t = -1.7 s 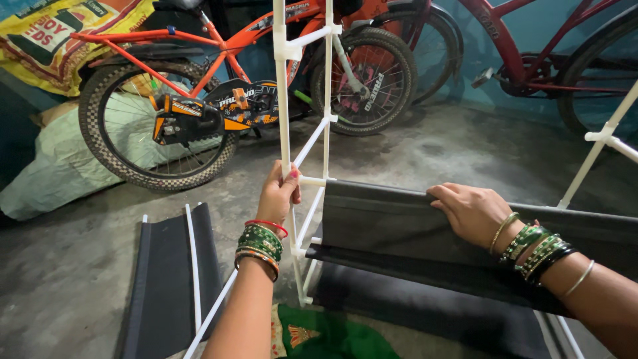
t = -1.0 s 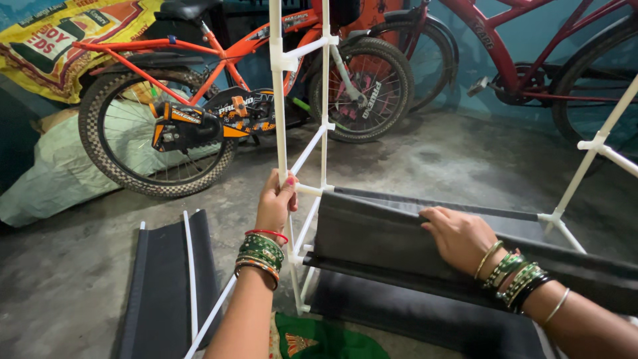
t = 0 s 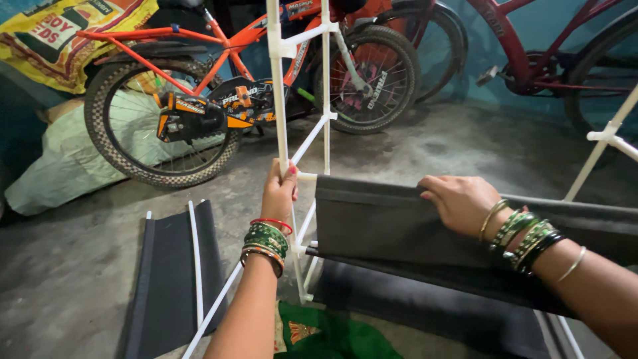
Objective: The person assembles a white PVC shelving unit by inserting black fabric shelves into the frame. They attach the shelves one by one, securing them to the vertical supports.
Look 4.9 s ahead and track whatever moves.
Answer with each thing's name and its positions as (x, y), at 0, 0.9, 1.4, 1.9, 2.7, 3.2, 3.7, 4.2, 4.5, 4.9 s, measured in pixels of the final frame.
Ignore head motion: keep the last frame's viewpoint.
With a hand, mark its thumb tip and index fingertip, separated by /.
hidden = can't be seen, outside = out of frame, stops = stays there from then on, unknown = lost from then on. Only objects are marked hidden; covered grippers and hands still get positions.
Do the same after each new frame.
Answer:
black fabric shelf with rods: (454, 241) (459, 236) (441, 229) (414, 231) (409, 227) (407, 220) (407, 223) (406, 222) (404, 222) (409, 223)
left hand: (293, 166)/(295, 171) (288, 168)/(286, 168) (384, 176)/(379, 156) (637, 233)/(634, 207) (625, 220)/(632, 215) outside (634, 217)/outside outside (636, 217)/outside outside/(622, 209)
right hand: (426, 194)/(426, 187) (514, 210)/(519, 207) (576, 199)/(590, 183) outside outside outside outside outside outside outside

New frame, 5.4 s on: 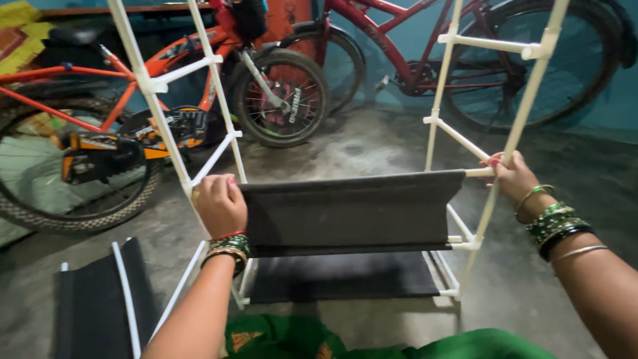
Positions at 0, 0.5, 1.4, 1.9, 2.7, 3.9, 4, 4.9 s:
black fabric shelf with rods: (339, 214) (337, 216) (337, 216) (337, 216) (340, 219) (354, 200) (352, 193) (333, 180)
left hand: (232, 179)/(231, 177) (161, 164)/(199, 161) (171, 156)/(205, 165) (215, 184)/(205, 183) (263, 178)/(257, 189) (252, 201)/(260, 197) (242, 188)/(251, 179) (257, 164)/(257, 157)
right hand: (492, 160)/(493, 158) (494, 147)/(492, 136) (490, 146)/(474, 151) (481, 193)/(492, 197) (450, 248)/(454, 238) (460, 174)/(456, 165) (462, 174)/(459, 163) (465, 196)/(460, 206)

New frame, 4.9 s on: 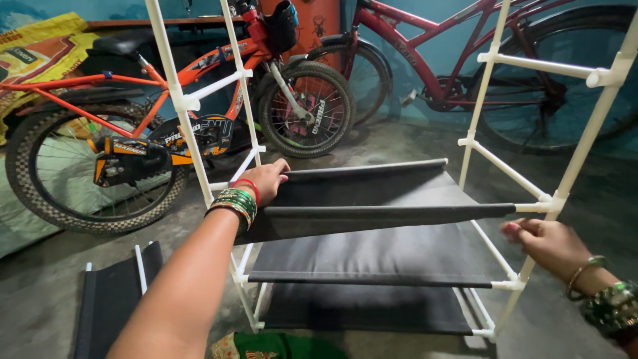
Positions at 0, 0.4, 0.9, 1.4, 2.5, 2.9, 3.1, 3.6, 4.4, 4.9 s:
black fabric shelf with rods: (364, 197) (360, 200) (364, 209) (393, 201) (403, 206) (399, 211) (386, 217) (390, 228) (384, 231) (386, 234)
left hand: (286, 178)/(286, 171) (285, 187)/(293, 178) (294, 178)/(294, 175) (315, 167)/(310, 163) (269, 150)/(272, 151) (274, 139)/(275, 139) (280, 146)/(283, 146) (287, 153)/(282, 151) (277, 170)/(279, 169) (276, 168)/(279, 171)
right hand: (509, 222)/(503, 232) (426, 233)/(429, 206) (465, 241)/(453, 227) (484, 155)/(492, 160) (533, 154)/(525, 156) (418, 139)/(423, 139) (370, 169)/(377, 166) (376, 174)/(387, 177) (373, 176)/(382, 177) (370, 179)/(380, 182)

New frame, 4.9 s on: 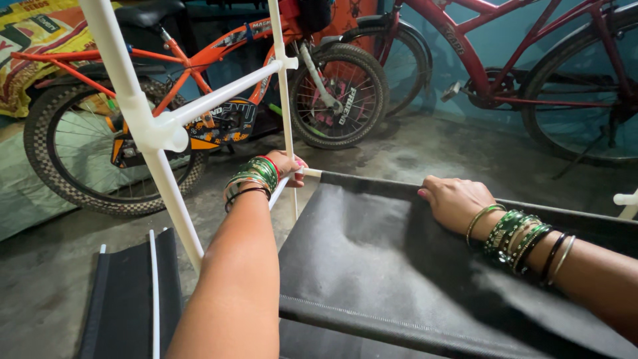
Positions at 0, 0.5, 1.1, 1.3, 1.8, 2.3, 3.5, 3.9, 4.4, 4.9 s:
black fabric shelf with rods: (439, 264) (441, 264) (437, 261) (440, 260) (431, 261) (424, 261) (433, 257) (434, 251) stops
left hand: (302, 164)/(304, 167) (300, 163)/(303, 165) (297, 163)/(302, 167) (296, 164)/(301, 167) (294, 165)/(298, 170) (294, 164)/(298, 167) (561, 221)/(544, 207) (522, 199)/(522, 194) (522, 194)/(509, 191) (579, 212)/(560, 184)
right hand: (421, 191)/(432, 194) (420, 184)/(433, 187) (418, 186)/(429, 188) (418, 184)/(427, 186) (409, 189)/(414, 191) (402, 191)/(409, 190) (606, 189)/(602, 185) (592, 192)/(604, 185) (623, 190)/(615, 186) (600, 187)/(618, 185)

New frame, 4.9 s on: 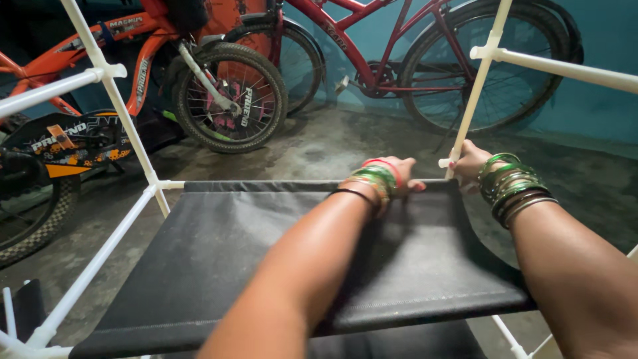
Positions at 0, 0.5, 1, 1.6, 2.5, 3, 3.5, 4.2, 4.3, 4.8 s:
black fabric shelf with rods: (314, 251) (307, 256) (303, 257) (304, 258) (299, 256) (296, 254) (295, 256) (297, 255) (295, 254) (293, 259)
left hand: (422, 188)/(409, 165) (450, 178)/(442, 174) (451, 170)/(426, 172) (440, 168)/(430, 169) (426, 172)/(424, 173) (423, 169)/(421, 170) (421, 167)/(418, 168) (446, 157)/(415, 161) (443, 160)/(417, 163) (431, 169)/(413, 173)
right hand: (439, 163)/(453, 158) (449, 166)/(447, 159) (451, 165)/(451, 159) (453, 167)/(452, 160) (448, 162)/(451, 158) stops

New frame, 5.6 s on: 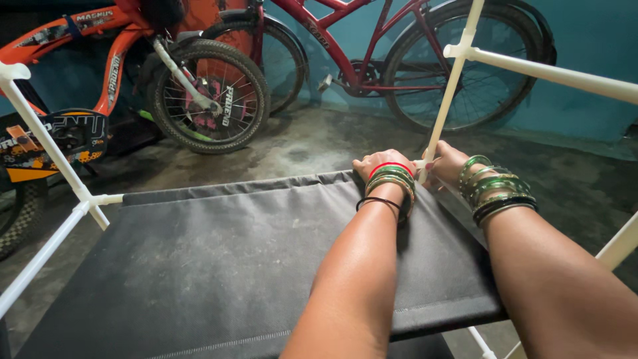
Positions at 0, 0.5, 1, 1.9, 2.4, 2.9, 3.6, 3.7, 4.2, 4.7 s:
black fabric shelf with rods: (271, 261) (269, 270) (250, 270) stops
left hand: (414, 163)/(393, 166) (376, 163)/(353, 170) (125, 194)/(112, 197) (117, 190)/(117, 196) (116, 184)/(115, 197) (125, 169)/(125, 181) (129, 151)/(71, 137) (118, 153)/(45, 114) outside outside
right hand: (425, 164)/(426, 159) (415, 163)/(425, 155) (417, 161)/(430, 160) (415, 155)/(419, 157) (451, 159)/(435, 155) (452, 147)/(441, 134) (422, 149)/(424, 156) (429, 156)/(435, 156) (488, 200)/(500, 173) (591, 151)/(542, 148)

